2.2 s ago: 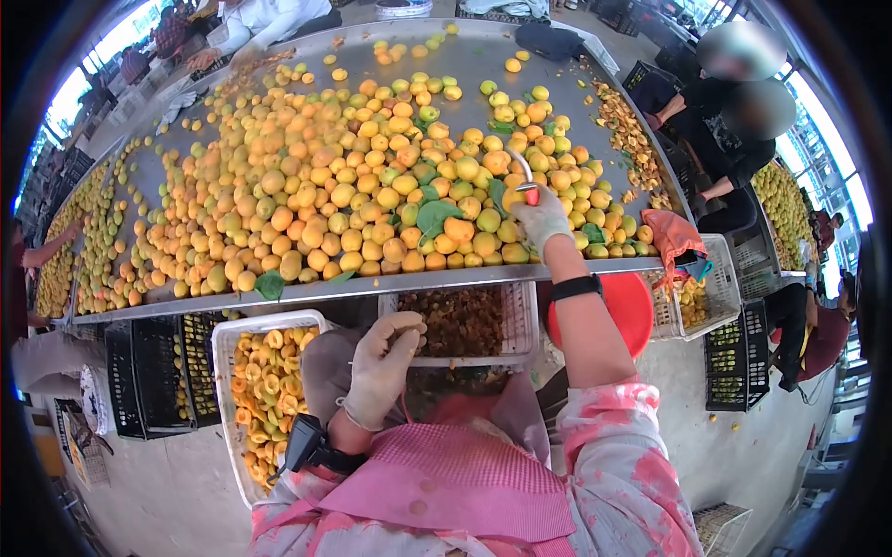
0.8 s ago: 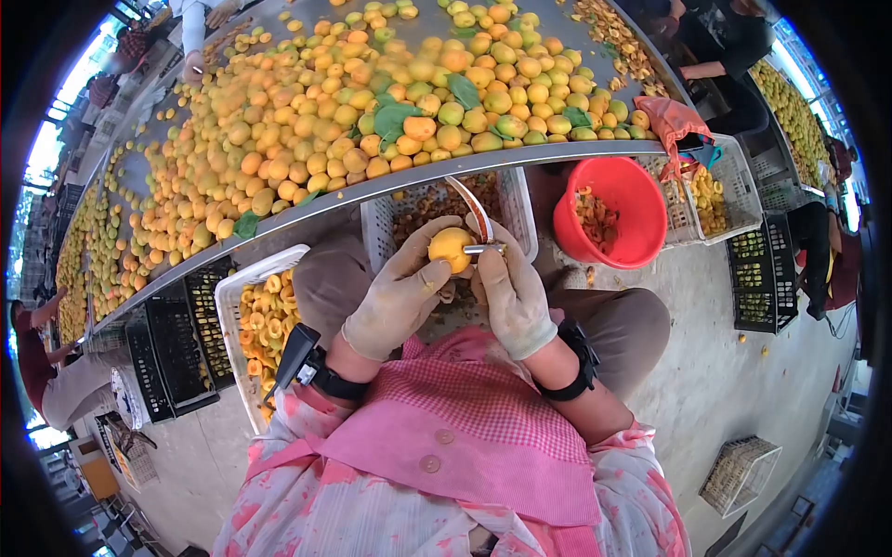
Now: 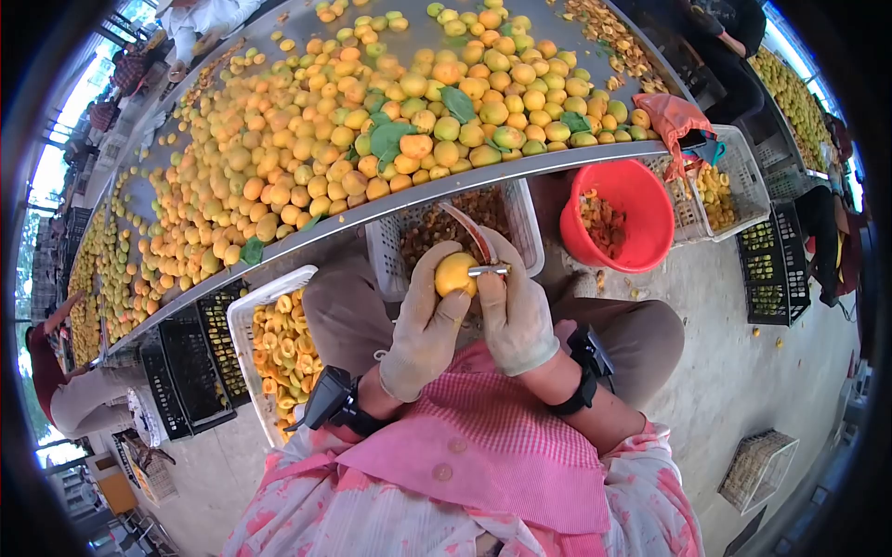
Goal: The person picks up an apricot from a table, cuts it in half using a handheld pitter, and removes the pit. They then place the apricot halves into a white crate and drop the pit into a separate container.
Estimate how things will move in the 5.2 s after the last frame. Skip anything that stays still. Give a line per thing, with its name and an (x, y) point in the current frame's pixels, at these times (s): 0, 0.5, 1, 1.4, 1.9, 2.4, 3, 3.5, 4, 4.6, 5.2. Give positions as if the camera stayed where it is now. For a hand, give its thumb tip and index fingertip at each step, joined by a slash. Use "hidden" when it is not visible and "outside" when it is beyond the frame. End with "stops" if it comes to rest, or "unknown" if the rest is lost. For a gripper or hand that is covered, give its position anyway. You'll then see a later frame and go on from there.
red-handled pitter knife with curved blade: (492, 270) (484, 267) (500, 296) (498, 305) (494, 311) (489, 306) (492, 310) (484, 311) (480, 317) (473, 314) (483, 309)
yellow apricot: (456, 274) (462, 261) (452, 262) (462, 275) (456, 272) (465, 277) (456, 279) (453, 286) (449, 287) (439, 282) (455, 277)
left hand: (463, 293)/(455, 251) (469, 281)/(462, 239) (447, 278)/(451, 233) (469, 298)/(461, 249) (453, 290)/(468, 259) (461, 302)/(471, 260) (473, 310)/(466, 263) (460, 309)/(454, 263) (457, 319)/(445, 260) (451, 302)/(434, 251) (460, 296)/(453, 252)
right hand: (482, 277)/(491, 230) (500, 258)/(468, 262) (496, 304)/(497, 264) (489, 317)/(498, 268) (482, 323)/(502, 262) (478, 316)/(498, 252) (472, 321)/(490, 250) (464, 324)/(479, 255) (459, 325)/(476, 256) (454, 324)/(474, 256) (468, 319)/(491, 256)

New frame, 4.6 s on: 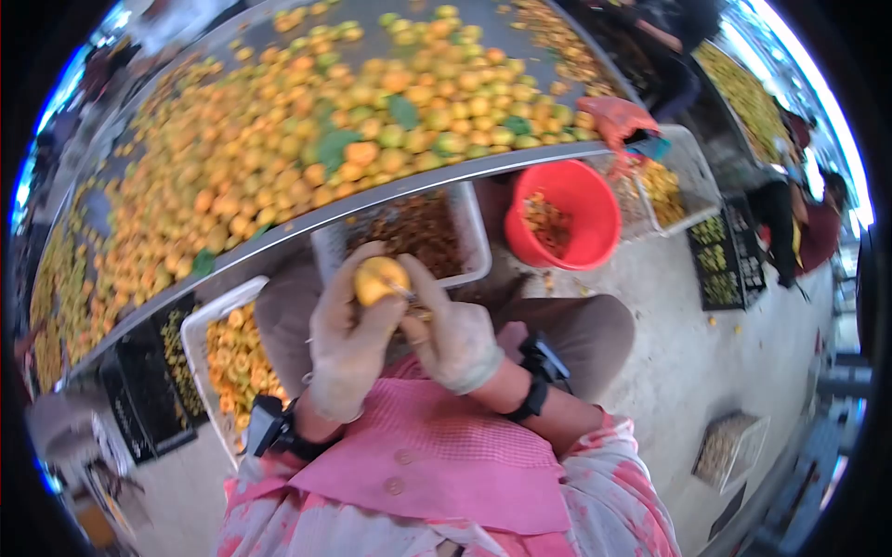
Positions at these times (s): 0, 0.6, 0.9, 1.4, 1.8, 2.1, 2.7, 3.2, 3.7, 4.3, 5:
red-handled pitter knife with curved blade: (417, 312) (427, 307) (421, 304) (425, 328) (420, 341) (405, 347) (403, 329) (385, 314) (383, 311) (474, 252) (532, 284)
yellow apricot: (382, 281) (397, 276) (389, 276) (392, 296) (391, 312) (383, 323) (379, 320) (235, 331) (239, 344) (334, 299) (419, 312)
left hand: (394, 300)/(377, 251) (403, 294)/(395, 253) (393, 295)/(381, 251) (409, 310)/(398, 277) (408, 328)/(388, 300) (398, 339)/(379, 310) (378, 333)/(381, 319) (240, 340)/(238, 331) (245, 346)/(237, 348) (345, 313)/(346, 274) (458, 330)/(445, 305)
right hand: (399, 323)/(415, 255) (413, 317)/(432, 254) (407, 318)/(419, 254) (402, 326)/(402, 259) (403, 360)/(377, 291) (387, 371)/(361, 305) (383, 351)/(371, 279) (360, 312)/(357, 261) (379, 307)/(366, 316) (428, 220)/(431, 262) (443, 297)/(450, 272)

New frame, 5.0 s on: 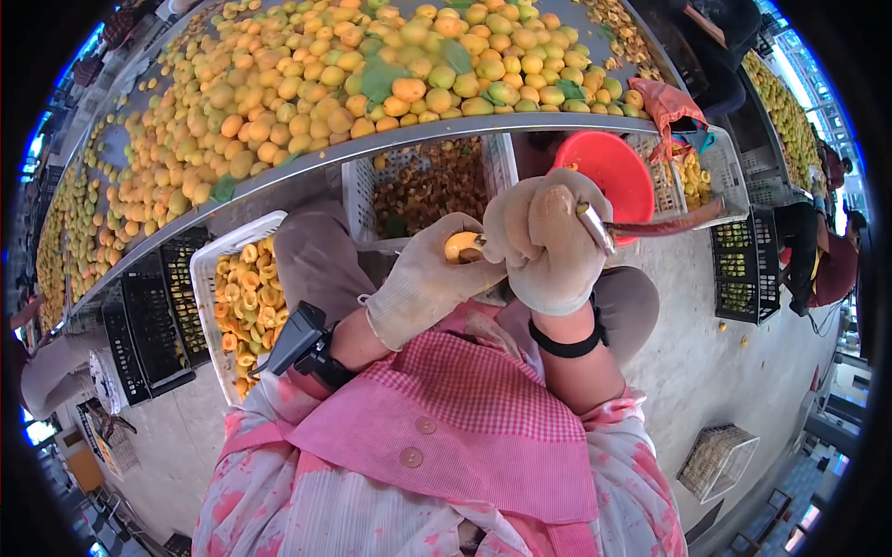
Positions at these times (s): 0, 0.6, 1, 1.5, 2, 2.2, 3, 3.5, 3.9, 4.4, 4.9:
red-handled pitter knife with curved blade: (596, 228) (600, 215) (583, 230) (589, 228) (588, 245) (582, 242) (436, 232) (483, 199) (475, 203) (504, 217) (499, 210)
yellow apricot: (464, 248) (465, 255) (461, 250) (457, 260) (452, 275) (445, 290) (368, 235) (253, 269) hidden hidden hidden
blemished orange apricot: (408, 89) (408, 89) (408, 89) (408, 89) (408, 89) (408, 89) (408, 89) (408, 89) (408, 89) (412, 89) (403, 110)
left hand: (506, 271)/(492, 244) (494, 285)/(498, 257) (482, 268)/(470, 233) (476, 262)/(466, 252) (450, 221)/(468, 272) (445, 228)/(475, 269) (375, 227)/(380, 226) (248, 261)/(251, 258) (270, 206)/(266, 194) (423, 98)/(400, 83) (387, 110)/(406, 97)
right hand: (501, 228)/(511, 204) (545, 189)/(554, 236) (519, 197)/(529, 237) (543, 189)/(541, 239) (539, 206)/(538, 257) (549, 211)/(538, 267) (404, 242)/(396, 223) (456, 199)/(450, 195) (456, 204)/(449, 198) (484, 216)/(476, 211) (485, 208)/(478, 200)

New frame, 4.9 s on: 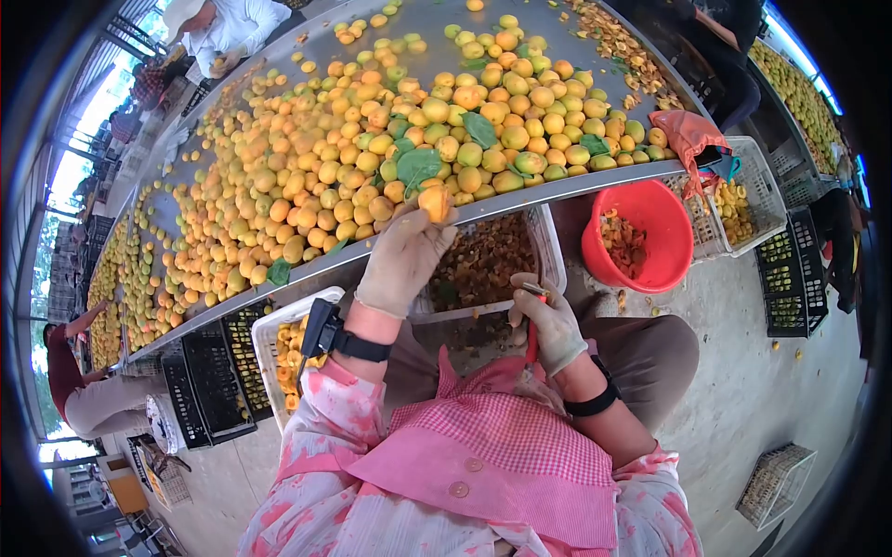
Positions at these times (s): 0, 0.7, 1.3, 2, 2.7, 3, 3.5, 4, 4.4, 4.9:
red-handled pitter knife with curved blade: (534, 292) (544, 314) (572, 302) (639, 280) (605, 314) (614, 298) (587, 292) (560, 281) (557, 274) (554, 283)
blemished orange apricot: (435, 203) (494, 262) (533, 290) (548, 272) (590, 272) (602, 265) (548, 257) (525, 266) (529, 264) (525, 270)
left hand: (418, 210)/(435, 191) (500, 293)/(496, 234) (534, 322)/(539, 268) (531, 277)/(553, 260) (593, 304)/(588, 262) (605, 294)/(598, 254) (544, 276)/(540, 242) (514, 277)/(529, 246) (519, 269)/(533, 246) (501, 257)/(530, 257)
right hand: (519, 294)/(514, 283) (530, 325)/(550, 260) (558, 309)/(563, 290) (627, 286)/(649, 245) (590, 318)/(626, 267) (598, 304)/(635, 254) (573, 298)/(595, 246) (551, 291)/(557, 235) (549, 283)/(543, 255) (545, 290)/(548, 244)

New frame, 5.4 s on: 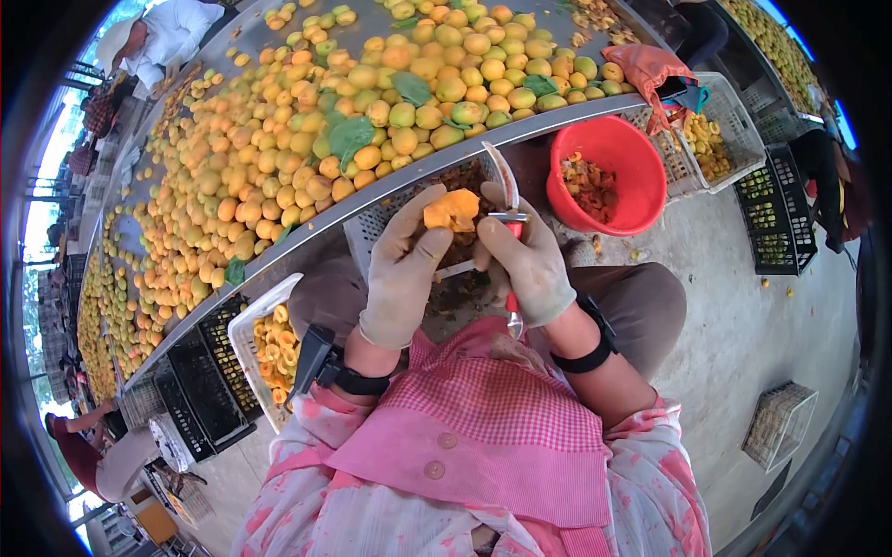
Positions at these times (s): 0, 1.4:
red-handled pitter knife with curved blade: (511, 220) (506, 251)
left hand: (437, 228)/(443, 195) (466, 235)/(463, 186)
right hand: (481, 228)/(484, 198) (493, 256)/(507, 190)

